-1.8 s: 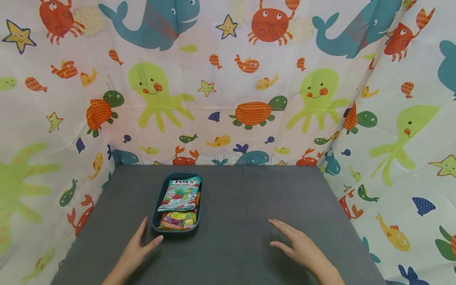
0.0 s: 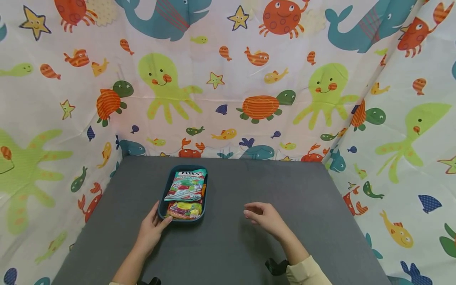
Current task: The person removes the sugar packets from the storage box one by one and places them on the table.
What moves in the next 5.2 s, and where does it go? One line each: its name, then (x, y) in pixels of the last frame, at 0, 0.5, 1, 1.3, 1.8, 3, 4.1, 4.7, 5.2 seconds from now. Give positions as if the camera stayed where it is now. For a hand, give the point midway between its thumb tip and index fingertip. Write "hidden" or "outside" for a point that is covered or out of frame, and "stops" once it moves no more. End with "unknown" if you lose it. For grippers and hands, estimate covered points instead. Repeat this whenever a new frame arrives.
right hand: (245, 208) (241, 204) (235, 200) (233, 197) (228, 193) (212, 184) (200, 184) (201, 182) (198, 179)

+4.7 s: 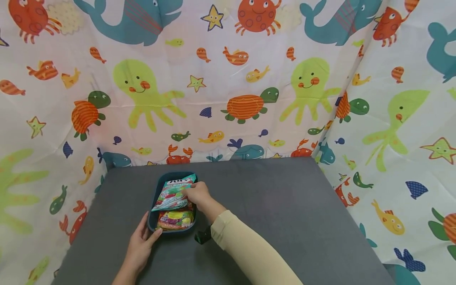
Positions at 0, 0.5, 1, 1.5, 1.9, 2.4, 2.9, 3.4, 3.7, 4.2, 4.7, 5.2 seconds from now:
teal Fox's candy packet: (175, 194) (174, 194) (175, 195) (177, 195) (182, 189) (193, 185) (207, 180) (216, 180) (219, 182) (219, 185) stops
right hand: (190, 187) (187, 184) (185, 186) (188, 186) (195, 182) (208, 178) (222, 175) (229, 176) stops

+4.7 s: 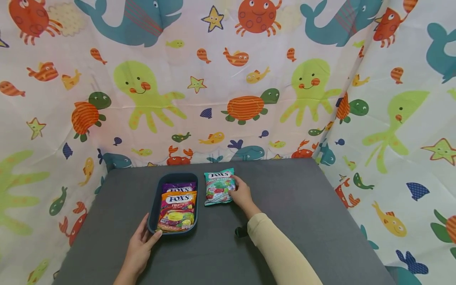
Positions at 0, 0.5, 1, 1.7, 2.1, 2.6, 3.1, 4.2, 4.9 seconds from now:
right hand: (232, 182) (232, 179) (217, 183) (192, 192) (180, 199) stops

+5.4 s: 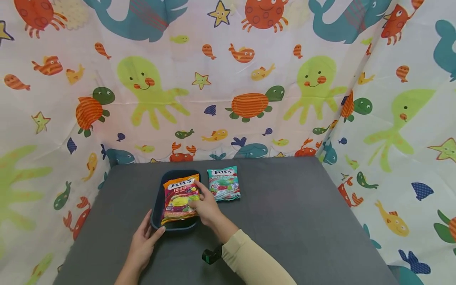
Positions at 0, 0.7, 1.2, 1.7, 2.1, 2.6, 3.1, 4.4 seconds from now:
orange Fox's Fruits candy packet: (181, 199) (197, 188) (217, 180) (238, 178) (248, 176) (256, 179) (256, 180) (254, 183)
right hand: (193, 189) (213, 177) (231, 172) (252, 170) (260, 170) (269, 174) (268, 175) (270, 178)

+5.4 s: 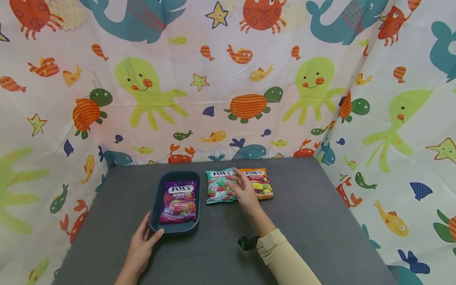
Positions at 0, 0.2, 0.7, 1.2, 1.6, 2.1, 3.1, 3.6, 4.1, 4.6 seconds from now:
purple Fox's Berries candy packet: (179, 202) (179, 202) (179, 202) (179, 202) (178, 202) (177, 204) (174, 206) (174, 204) (178, 200) (192, 201)
right hand: (232, 174) (219, 177) (194, 185) (181, 188) (181, 190) (183, 191) (180, 201) (183, 197) (191, 191) (206, 192)

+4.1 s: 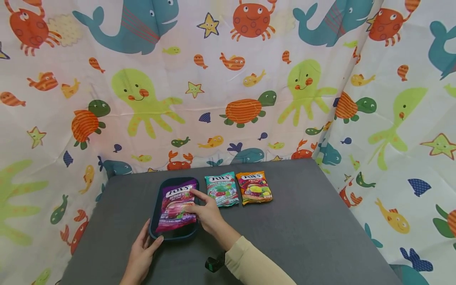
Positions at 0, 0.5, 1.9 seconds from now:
purple Fox's Berries candy packet: (177, 206) (191, 206) (223, 222)
right hand: (189, 196) (204, 196) (235, 214)

